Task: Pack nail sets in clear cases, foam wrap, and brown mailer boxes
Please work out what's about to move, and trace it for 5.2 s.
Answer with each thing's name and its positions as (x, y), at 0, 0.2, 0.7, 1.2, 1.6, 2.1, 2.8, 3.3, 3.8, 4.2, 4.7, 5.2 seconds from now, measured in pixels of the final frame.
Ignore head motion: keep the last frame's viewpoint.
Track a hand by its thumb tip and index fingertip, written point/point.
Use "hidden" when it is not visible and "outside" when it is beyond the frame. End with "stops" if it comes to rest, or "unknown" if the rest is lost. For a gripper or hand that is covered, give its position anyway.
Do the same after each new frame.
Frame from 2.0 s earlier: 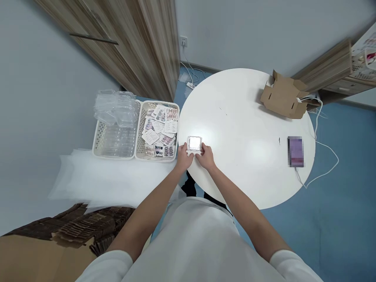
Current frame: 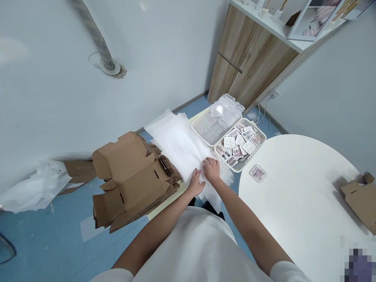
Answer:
clear plastic nail set case: (257, 173) (257, 173) (257, 173) (257, 173) (257, 173) (257, 173) (257, 173) (257, 173) (257, 173) (262, 175) (289, 205) (312, 257)
white foam wrap sheet: (185, 151) (186, 152) (185, 151) (193, 153) (263, 198) (295, 227) (293, 230) (289, 224) (292, 223) stops
left hand: (204, 183)/(201, 171) (204, 183)/(201, 171) (203, 181)/(201, 170) (212, 182)/(202, 169) (254, 210)/(247, 193) (276, 235)/(271, 219) (281, 247)/(286, 232) (278, 245)/(280, 228) (258, 184)/(256, 171) (251, 175)/(249, 166) (270, 198)/(271, 191) (284, 242)/(286, 235)
right hand: (205, 167)/(203, 162) (204, 165)/(205, 158) (210, 160)/(209, 155) (235, 172)/(228, 161) (295, 227)/(305, 216) (309, 267)/(317, 257) (308, 260)/(309, 247) (306, 256)/(304, 240) (283, 212)/(283, 200) (263, 196)/(266, 181) (281, 223)/(286, 209) (299, 271)/(299, 253)

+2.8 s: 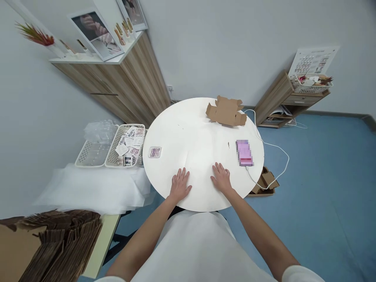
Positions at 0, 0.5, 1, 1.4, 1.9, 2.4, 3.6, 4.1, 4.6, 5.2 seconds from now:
clear plastic nail set case: (155, 152) (155, 152) (155, 152) (155, 152) (171, 157) (194, 176) (190, 192) stops
left hand: (191, 186)/(190, 174) (190, 186)/(188, 175) (154, 161)/(149, 153) (151, 159)/(150, 153) (165, 163)/(167, 156) (187, 182)/(190, 176) (185, 200)/(188, 197) (179, 197)/(183, 196) (181, 187)/(183, 182) (187, 196)/(191, 188)
right hand: (215, 176)/(213, 167) (213, 175)/(209, 166) (177, 164)/(176, 155) (161, 165)/(162, 153) (178, 172)/(179, 159) (207, 190)/(201, 179) (203, 200)/(201, 202) (209, 205)/(205, 201) (209, 192)/(208, 187) (198, 198)/(198, 188)

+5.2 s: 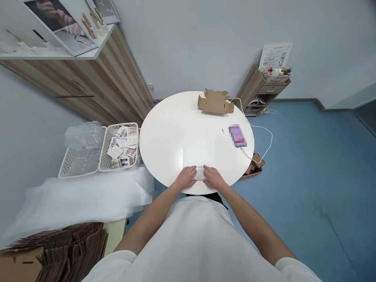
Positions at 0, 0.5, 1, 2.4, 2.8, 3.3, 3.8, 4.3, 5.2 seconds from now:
white foam wrap sheet: (199, 161) (198, 164) (199, 161) (193, 160) (194, 158) (195, 163) (193, 156) (198, 156) (196, 161)
left hand: (195, 182)/(197, 174) (195, 180)/(195, 180) (190, 171)/(189, 171) (189, 169)/(188, 169) (183, 164)/(179, 163) (196, 176)/(196, 168) (184, 157)/(182, 159) (196, 168)/(198, 159) (202, 180)/(205, 168)
right hand: (205, 181)/(203, 173) (204, 181)/(203, 179) (208, 170)/(206, 170) (199, 166)/(199, 165) (210, 163)/(208, 157) (204, 175)/(200, 168) (204, 155)/(202, 152) (208, 162)/(216, 154) (206, 165)/(204, 160)

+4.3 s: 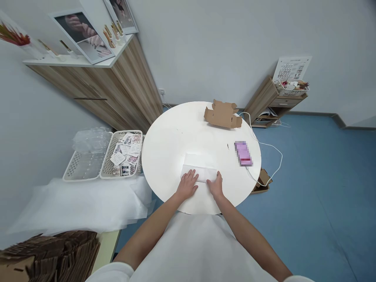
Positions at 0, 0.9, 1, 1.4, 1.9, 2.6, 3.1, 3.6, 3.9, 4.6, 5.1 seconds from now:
white foam wrap sheet: (200, 170) (197, 176) (196, 176) (191, 180) (189, 182) (191, 182) (191, 182) (192, 194) (191, 188) stops
left hand: (196, 186)/(199, 176) (201, 200)/(205, 187) (200, 201)/(204, 187) (186, 191)/(175, 184) (187, 192)/(186, 191) (190, 200)/(194, 191) (192, 197)/(192, 184) (188, 204)/(191, 197) (187, 188)/(185, 184) (184, 185)/(186, 183) (182, 190)/(181, 190)
right hand: (209, 180)/(219, 172) (207, 183)/(206, 177) (207, 185)/(205, 175) (201, 191)/(199, 179) (196, 194)/(194, 182) (194, 187)/(194, 182) (197, 200)/(190, 187) (195, 205)/(193, 200) (194, 185)/(194, 187) (198, 185)/(194, 184) (202, 192)/(203, 188)

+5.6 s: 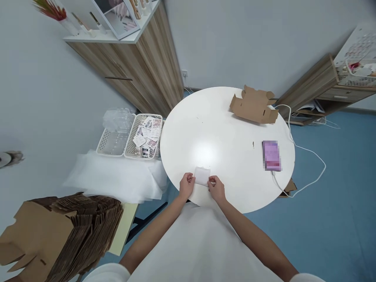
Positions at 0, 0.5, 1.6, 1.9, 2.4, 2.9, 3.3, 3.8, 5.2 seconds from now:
white foam wrap sheet: (201, 176) (175, 142) (172, 140) stops
brown cardboard mailer box: (35, 239) (35, 239) (35, 239) (35, 239) (35, 239) (35, 239) (35, 239) (34, 246) outside
left hand: (194, 178)/(193, 175) (171, 152)/(170, 146) (170, 156)/(167, 148) (170, 170)/(170, 163) (179, 198)/(182, 191) (118, 228)/(122, 220) (57, 263)/(61, 251) (51, 263)/(51, 258) outside/(47, 274)
right hand: (209, 182)/(209, 179) (181, 152)/(182, 145) (177, 157)/(182, 147) (187, 177)/(188, 168) (188, 198)/(184, 194) (151, 215)/(149, 213) (93, 223)/(83, 219) (61, 215)/(65, 212) (39, 224)/(54, 217)

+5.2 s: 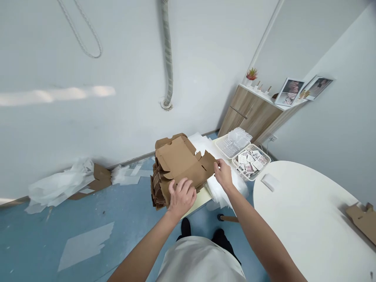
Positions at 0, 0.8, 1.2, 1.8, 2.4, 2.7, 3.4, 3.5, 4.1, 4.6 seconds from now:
brown cardboard mailer box: (183, 163) (298, 223) (313, 252) (311, 247) (304, 243) (300, 240) (305, 245) (304, 246) (297, 241) (296, 237)
left hand: (193, 192)/(196, 192) (272, 222)/(267, 214) (293, 240)/(292, 234) (296, 238)/(298, 225) (293, 252)/(303, 250) (298, 256)/(306, 251) (301, 261)/(315, 245) (303, 262)/(316, 246) (278, 230)/(276, 218) (286, 233)/(287, 228)
right hand: (216, 163)/(214, 164) (366, 274)/(351, 267) outside outside (351, 266)/(351, 268) (338, 255)/(334, 251) (328, 276)/(346, 260) outside/(330, 257) (307, 276)/(316, 253) (298, 269)/(310, 247)

